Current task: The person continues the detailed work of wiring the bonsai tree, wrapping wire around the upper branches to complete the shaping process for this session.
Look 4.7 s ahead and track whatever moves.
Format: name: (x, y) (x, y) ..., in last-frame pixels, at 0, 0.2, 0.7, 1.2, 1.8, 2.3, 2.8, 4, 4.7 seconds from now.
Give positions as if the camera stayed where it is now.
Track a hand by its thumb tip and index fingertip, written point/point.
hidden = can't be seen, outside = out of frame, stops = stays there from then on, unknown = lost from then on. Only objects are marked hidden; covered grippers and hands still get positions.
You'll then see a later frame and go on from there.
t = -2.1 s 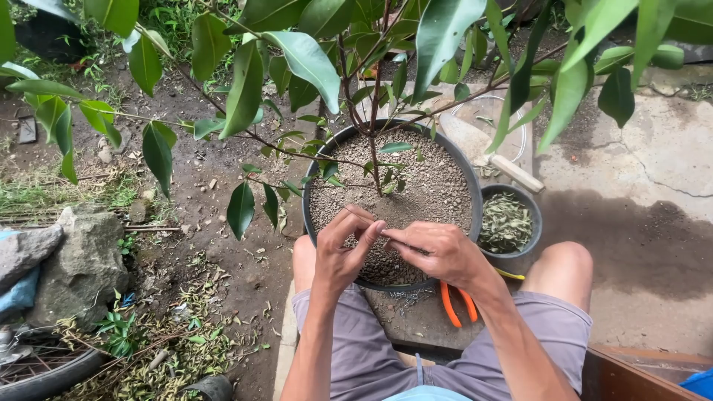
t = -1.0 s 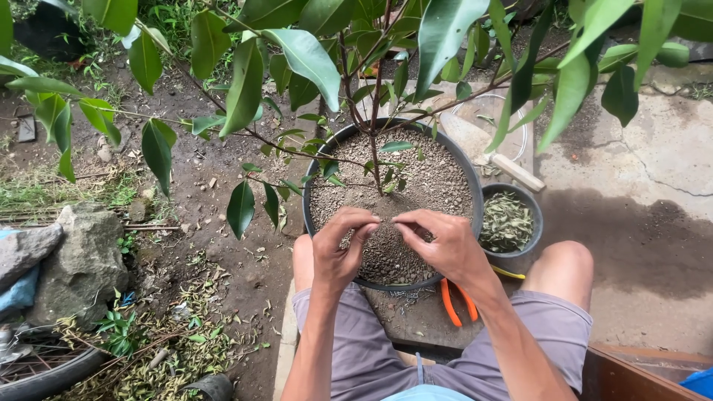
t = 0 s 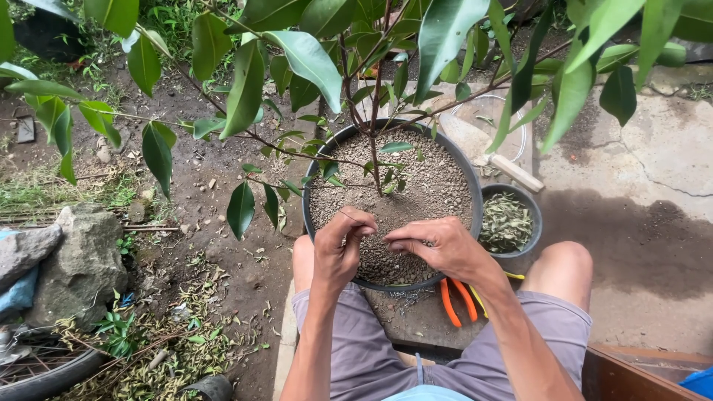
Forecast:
left hand: (368, 221)/(375, 230) (368, 222)/(376, 229) (370, 223)/(376, 229) (373, 223)/(379, 230) (363, 217)/(370, 224) (367, 220)/(373, 227) (366, 218)/(371, 224) (358, 214)/(364, 219) (353, 211)/(364, 220)

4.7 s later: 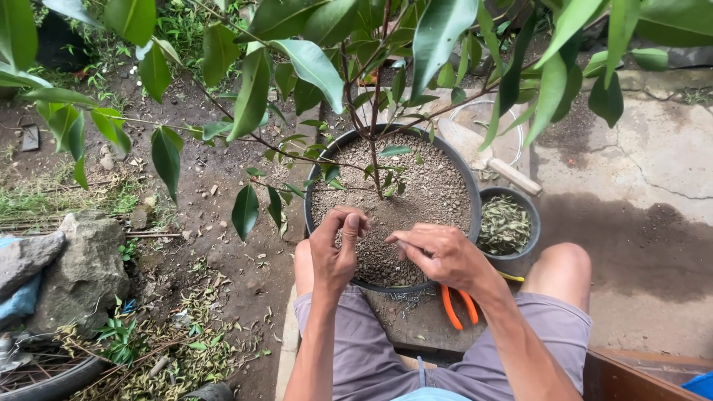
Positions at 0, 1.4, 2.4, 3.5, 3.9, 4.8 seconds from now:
thin silver wire piece: (382, 232) (398, 234) (371, 138) (374, 140) (375, 141) (370, 137)
left hand: (355, 214)/(366, 223) (367, 234)/(364, 233) (372, 156)/(362, 156) (360, 145)/(365, 142) (366, 148)/(363, 142) (363, 152)/(350, 140)
right hand: (402, 244)/(387, 238) (429, 241)/(431, 236) (370, 136)/(369, 137) (384, 133)/(366, 142) (392, 125)/(374, 136) (381, 130)/(371, 138)

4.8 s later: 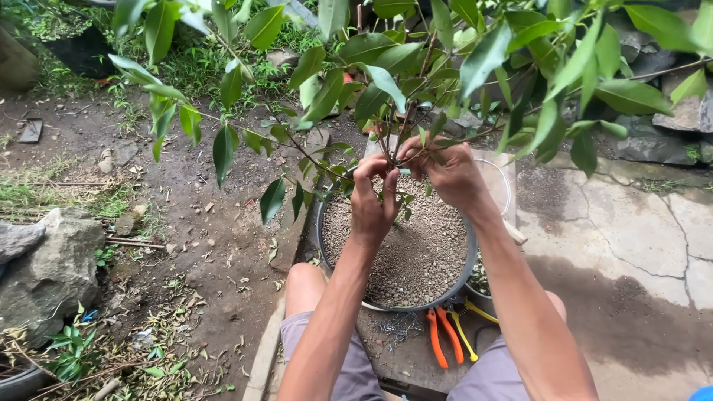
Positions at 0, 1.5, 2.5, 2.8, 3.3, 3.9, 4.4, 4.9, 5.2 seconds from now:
thin silver wire piece: (403, 160) (420, 157) (425, 153) (428, 158) (437, 177) (449, 187) (450, 178) (429, 150) (429, 147)
left hand: (394, 173)/(385, 161) (393, 175)/(388, 161) (393, 173)/(389, 162) (393, 175)/(388, 164) (394, 176)/(389, 166) (394, 176)/(396, 166) (391, 178)/(399, 174) stops
right hand: (414, 156)/(405, 161) (458, 144)/(428, 130) (463, 127)/(451, 126) (464, 157)/(457, 153) (466, 194)/(455, 185) (451, 192)/(441, 182) (455, 183)/(453, 178) (424, 137)/(425, 135) (432, 123)/(447, 113)

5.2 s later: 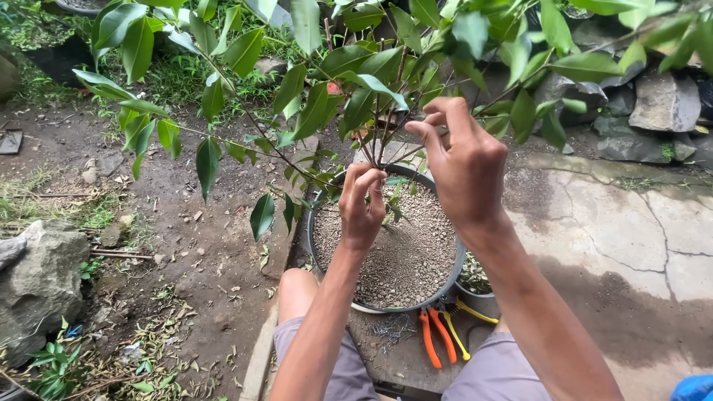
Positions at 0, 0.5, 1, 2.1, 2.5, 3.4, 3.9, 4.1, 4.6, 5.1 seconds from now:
thin silver wire piece: (412, 147) (418, 149) (422, 150) (432, 147) (434, 145) (430, 151) (434, 156) (436, 162) (440, 166) (448, 160)
right hand: (413, 122)/(427, 112) (424, 133)/(424, 127) (451, 141)/(426, 135) (474, 152)/(470, 138) (475, 124)/(483, 98) (465, 130)/(453, 121) (472, 166)/(462, 154) (451, 173)/(458, 168) (438, 160)/(459, 165) (438, 153)/(452, 133)

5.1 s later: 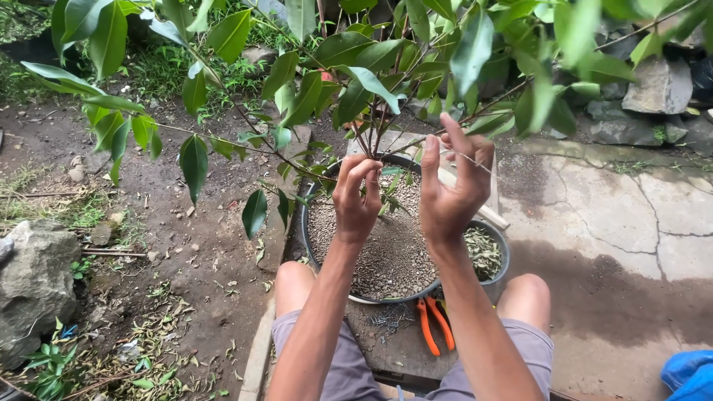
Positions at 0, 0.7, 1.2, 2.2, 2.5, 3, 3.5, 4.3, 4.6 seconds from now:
thin silver wire piece: (443, 146) (455, 159) (457, 155) (442, 159) (442, 165) (431, 147) (433, 142) (442, 135) (446, 136)
right hand: (433, 139)/(447, 117) (451, 149)/(444, 118) (460, 172)/(452, 167) (444, 151)/(449, 120) (447, 160)/(458, 114) (436, 158)/(463, 128) (443, 119)/(464, 110) (477, 128)/(479, 86) (482, 127)/(487, 95)

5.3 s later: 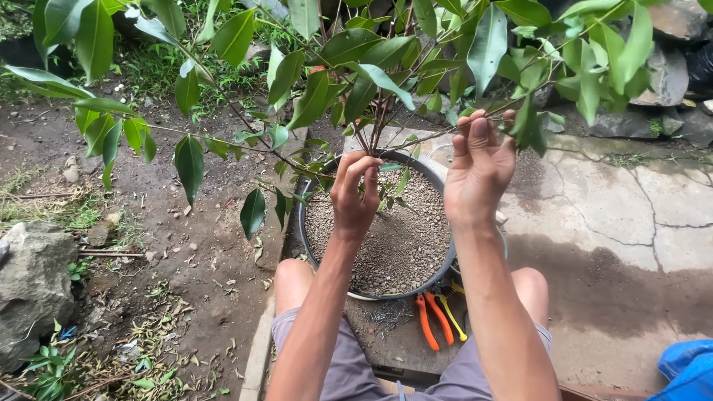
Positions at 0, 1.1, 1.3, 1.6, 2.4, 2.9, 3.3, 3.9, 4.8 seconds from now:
thin silver wire piece: (448, 130) (447, 135) (448, 135) (450, 137) (450, 147) (453, 138) (479, 139) (463, 107) (463, 117)
right hand: (485, 125)/(504, 109) (484, 134)/(484, 122) (488, 135)/(484, 125) (490, 138)/(484, 131) (488, 156)/(497, 162) (486, 138)/(497, 164) (468, 118)/(493, 114) (493, 113)/(488, 86) (489, 106)/(490, 100)

